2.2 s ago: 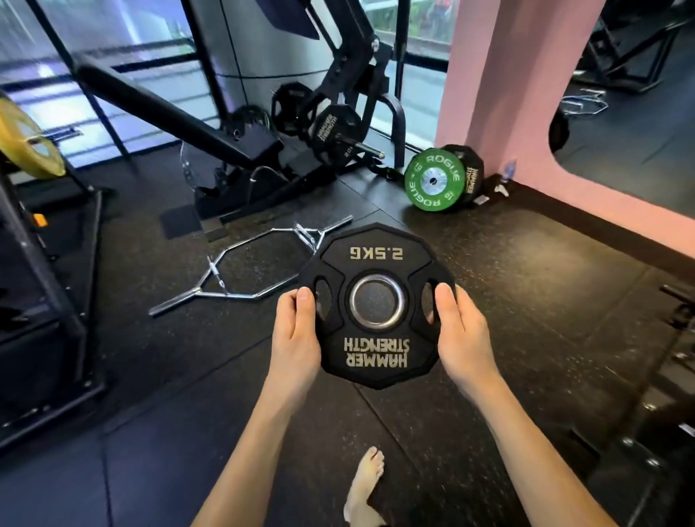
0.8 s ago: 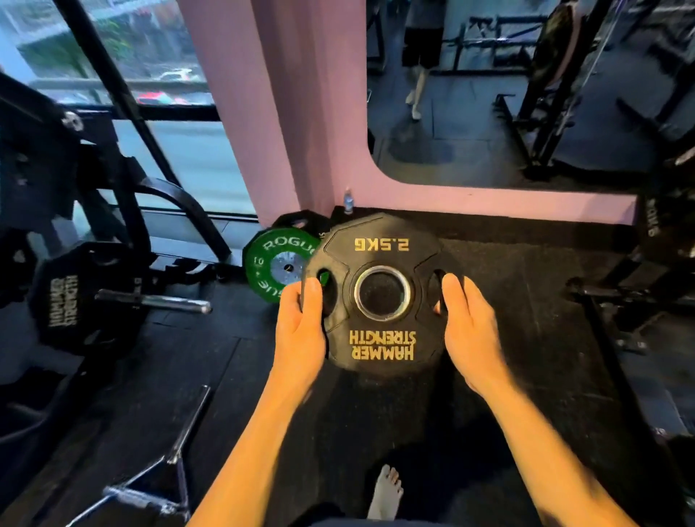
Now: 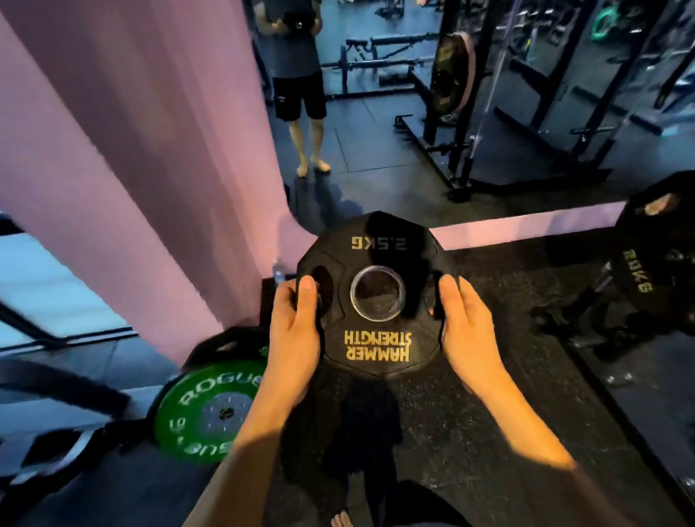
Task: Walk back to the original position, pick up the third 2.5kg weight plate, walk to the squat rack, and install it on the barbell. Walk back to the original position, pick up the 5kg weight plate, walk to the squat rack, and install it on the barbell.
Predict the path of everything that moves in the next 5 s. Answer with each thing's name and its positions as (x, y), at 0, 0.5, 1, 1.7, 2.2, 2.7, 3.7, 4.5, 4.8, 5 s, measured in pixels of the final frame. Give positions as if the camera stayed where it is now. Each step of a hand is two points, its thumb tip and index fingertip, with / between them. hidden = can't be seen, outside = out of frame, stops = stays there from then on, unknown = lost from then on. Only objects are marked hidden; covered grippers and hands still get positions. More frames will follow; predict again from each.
black 2.5kg weight plate: (377, 293) (472, 172) (602, 102) outside outside outside outside hidden hidden hidden
left hand: (310, 272)/(323, 285) (432, 146)/(433, 163) (568, 67)/(569, 86) outside outside outside outside (687, 189)/(683, 196) (577, 252)/(567, 255) (531, 269)/(526, 264)
right hand: (446, 277)/(428, 285) (524, 170)/(508, 171) (672, 100)/(653, 97) outside unknown

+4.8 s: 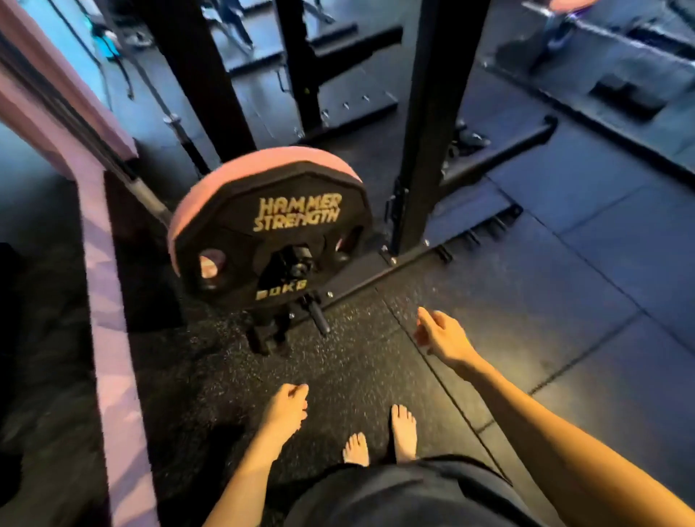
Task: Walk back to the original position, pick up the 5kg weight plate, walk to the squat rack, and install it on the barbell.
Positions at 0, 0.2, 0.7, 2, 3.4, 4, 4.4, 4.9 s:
left hand: (305, 391)/(306, 403) (323, 448)/(316, 458) (431, 449)/(425, 454) outside outside (584, 83)/(583, 93) (535, 87)/(537, 92) (482, 146)/(476, 153)
right hand: (421, 319)/(420, 341) (468, 425)/(466, 441) outside outside outside (622, 53)/(626, 55) (562, 67)/(567, 67) (497, 137)/(501, 139)

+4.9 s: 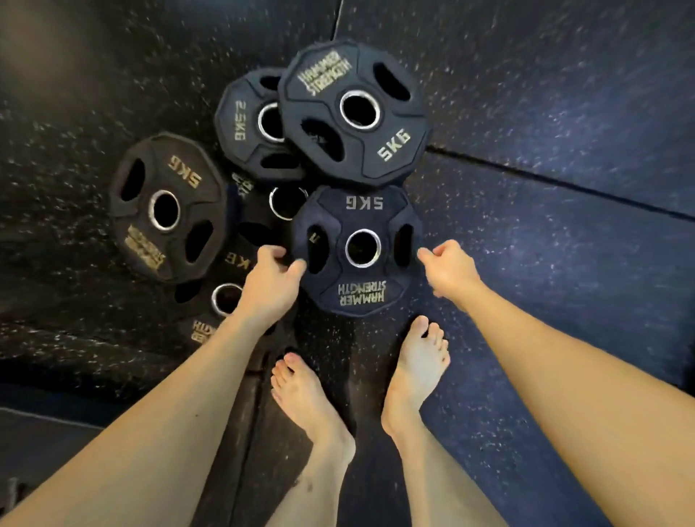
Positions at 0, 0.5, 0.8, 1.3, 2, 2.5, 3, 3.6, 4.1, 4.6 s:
black 5kg weight plate: (362, 249) (362, 252) (357, 271) hidden hidden hidden hidden hidden hidden hidden
left hand: (300, 259)/(281, 252) (313, 262)/(300, 253) (297, 282)/(292, 277) unknown
right hand: (421, 247)/(432, 259) (401, 254)/(416, 256) (412, 277)/(419, 280) unknown

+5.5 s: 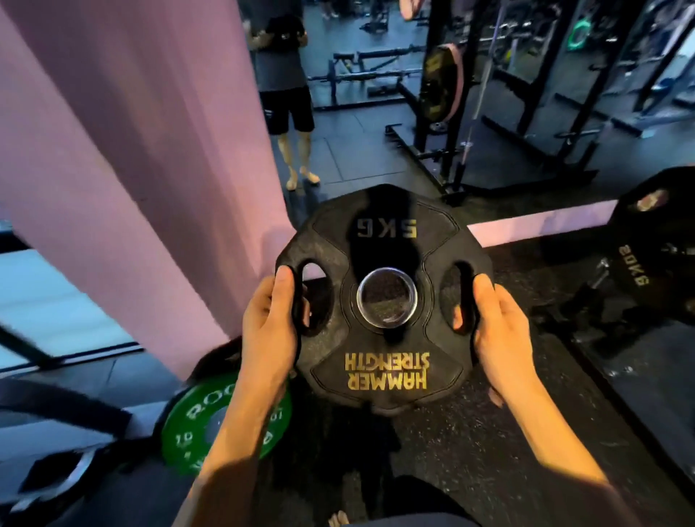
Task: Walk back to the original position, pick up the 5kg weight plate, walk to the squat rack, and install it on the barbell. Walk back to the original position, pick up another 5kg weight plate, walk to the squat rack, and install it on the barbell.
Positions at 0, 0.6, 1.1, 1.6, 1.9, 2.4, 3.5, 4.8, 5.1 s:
black 5kg weight plate: (387, 298) (494, 176) (618, 129) outside outside outside outside hidden hidden
left hand: (289, 260)/(310, 290) (441, 127)/(443, 158) (574, 88)/(570, 114) outside outside outside outside (538, 253)/(527, 258) (482, 282)/(475, 277)
right hand: (479, 269)/(461, 305) (580, 179)/(559, 204) outside/(676, 156) outside outside outside outside (624, 300)/(606, 309) (550, 353)/(538, 354)

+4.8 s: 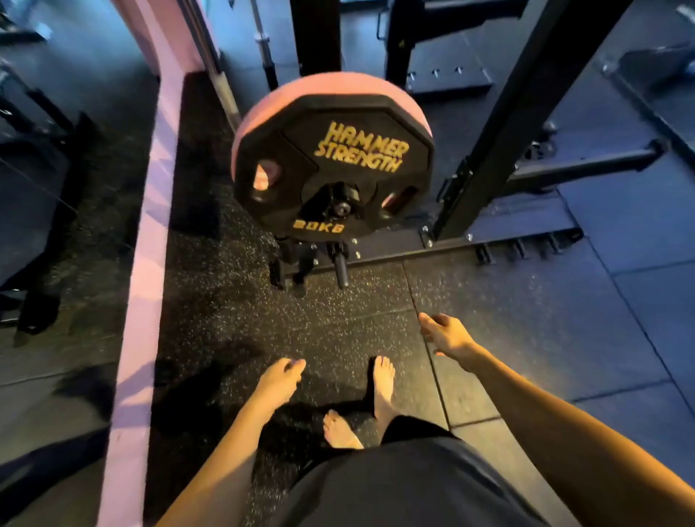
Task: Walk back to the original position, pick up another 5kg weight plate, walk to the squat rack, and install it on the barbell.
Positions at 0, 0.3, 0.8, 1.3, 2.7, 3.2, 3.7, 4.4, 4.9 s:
left hand: (304, 366)/(301, 378) (330, 466)/(322, 482) (503, 438)/(505, 447) (684, 468)/(676, 483) unknown
right hand: (423, 323)/(426, 343) (478, 437)/(477, 452) outside outside outside outside outside (584, 130)/(589, 132) (532, 169)/(538, 177)

